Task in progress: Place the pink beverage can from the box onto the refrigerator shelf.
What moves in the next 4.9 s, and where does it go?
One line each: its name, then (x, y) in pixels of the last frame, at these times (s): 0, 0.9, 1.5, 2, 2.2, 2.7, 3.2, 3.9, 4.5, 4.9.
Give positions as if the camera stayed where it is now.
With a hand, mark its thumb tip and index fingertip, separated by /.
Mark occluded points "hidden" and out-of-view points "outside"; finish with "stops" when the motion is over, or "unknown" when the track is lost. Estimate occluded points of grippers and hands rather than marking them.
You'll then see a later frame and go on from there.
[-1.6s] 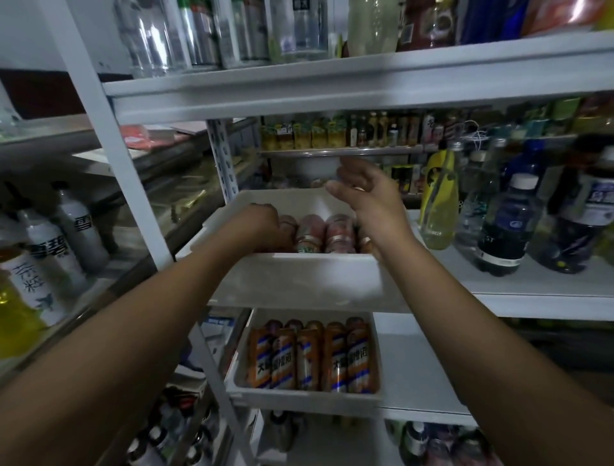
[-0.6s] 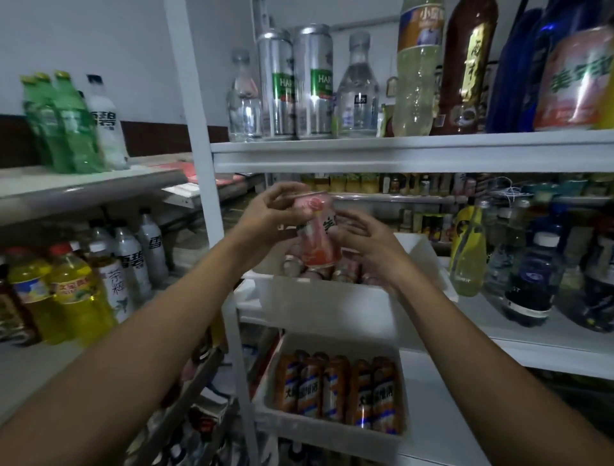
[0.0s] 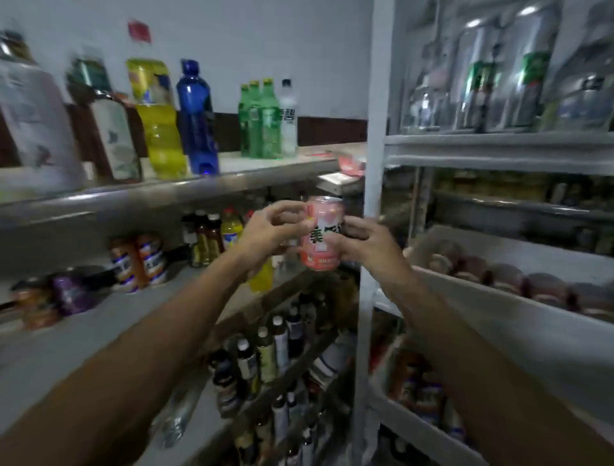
pink Mirinda can: (323, 233) outside outside outside outside outside outside hidden hidden hidden
left hand: (315, 226)/(312, 211) outside outside outside outside outside outside (314, 250)/(317, 226) (475, 248)/(478, 227) (477, 253)/(465, 237)
right hand: (326, 238)/(328, 226) outside outside outside outside outside outside (330, 248)/(337, 220) (541, 260)/(553, 231) (541, 257)/(560, 230)

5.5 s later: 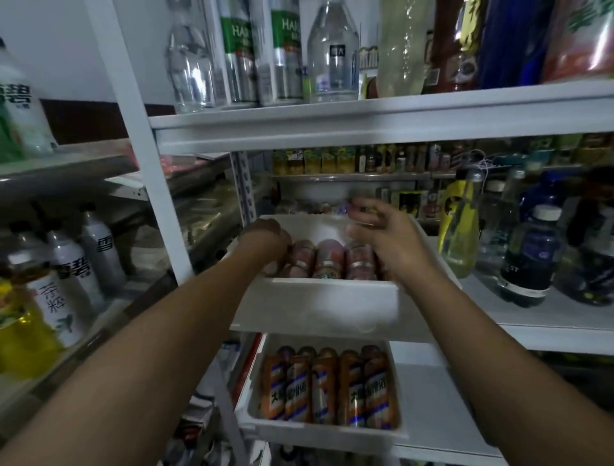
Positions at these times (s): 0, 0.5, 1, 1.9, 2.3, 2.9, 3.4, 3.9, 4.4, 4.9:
pink Mirinda can: (273, 262) hidden hidden (284, 224) (295, 213) (335, 223) (334, 231) (280, 222) (43, 285) outside
left hand: (282, 251)/(271, 238) (290, 255)/(283, 245) (291, 254)/(282, 247) (293, 215)/(281, 211) (285, 209)/(289, 200) (324, 217)/(325, 211) (320, 222)/(326, 209) (266, 219)/(267, 199) (21, 286)/(23, 256) outside
right hand: (345, 230)/(352, 202) (346, 232)/(353, 204) (350, 233)/(354, 207) (347, 235)/(349, 217) (347, 233)/(350, 211) (346, 220)/(352, 202) (343, 227)/(355, 204) (292, 220)/(297, 194) (58, 283)/(79, 245) outside

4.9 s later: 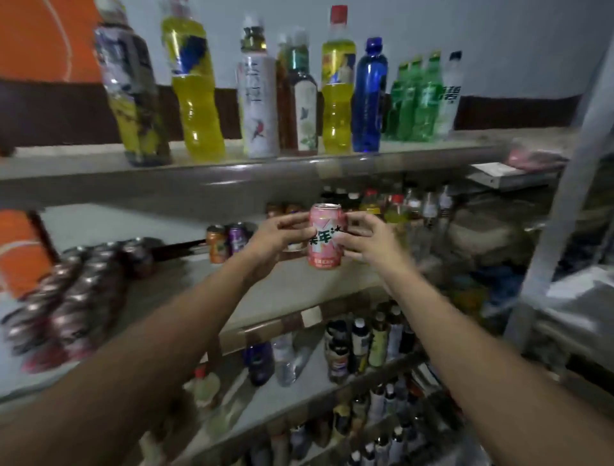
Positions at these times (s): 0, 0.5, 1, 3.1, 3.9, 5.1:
pink Mirinda can: (325, 236) (326, 262) (431, 284) (138, 271) (133, 269) hidden
left hand: (316, 235)/(317, 219) (313, 261)/(320, 246) (422, 282)/(424, 262) (115, 268)/(123, 256) (123, 259)/(117, 252) (403, 235)/(409, 221)
right hand: (334, 239)/(342, 220) (339, 270)/(349, 251) (442, 289)/(454, 269) (144, 274)/(160, 257) (147, 269)/(145, 250) (430, 243)/(439, 224)

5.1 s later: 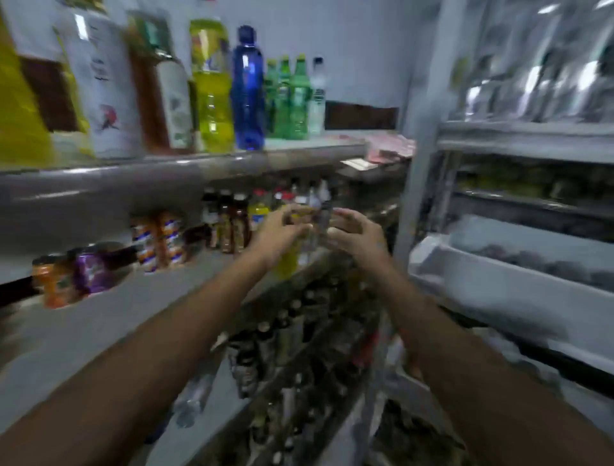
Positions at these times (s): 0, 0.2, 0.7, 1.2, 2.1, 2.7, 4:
pink Mirinda can: (492, 253) (492, 253) (492, 253) (492, 253) (496, 245) (538, 199) (137, 252)
left hand: (305, 233)/(308, 217) (410, 232)/(412, 216) (559, 224)/(563, 215) (538, 230)/(534, 221) (525, 237)/(509, 234) (564, 204)/(550, 188) (119, 248)/(120, 242)
right hand: (330, 237)/(334, 218) (449, 234)/(453, 216) outside (598, 224)/(602, 214) (586, 230)/(585, 219) (577, 204)/(563, 199) (149, 256)/(153, 234)

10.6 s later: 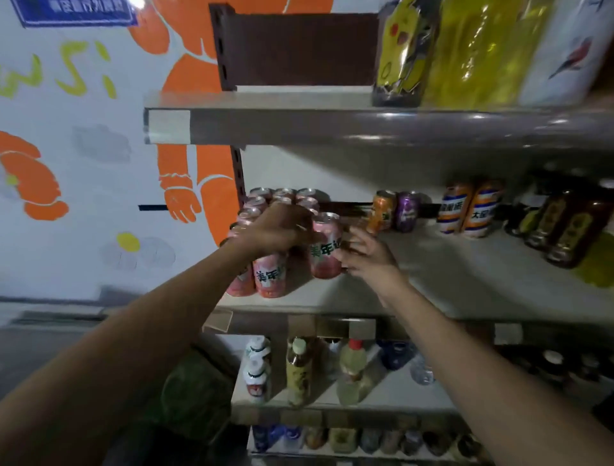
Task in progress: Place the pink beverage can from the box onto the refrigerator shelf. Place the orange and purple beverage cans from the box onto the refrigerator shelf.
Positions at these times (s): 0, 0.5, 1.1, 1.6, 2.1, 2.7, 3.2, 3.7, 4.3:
pink Mirinda can: (325, 246) (305, 246) (302, 246) (306, 246) hidden hidden hidden hidden hidden
left hand: (323, 239)/(318, 229) (302, 243)/(302, 218) (302, 243)/(295, 224) (423, 226)/(431, 206) outside unknown
right hand: (329, 253)/(344, 228) (316, 257)/(324, 235) (311, 258)/(314, 234) (458, 245)/(466, 221) outside unknown

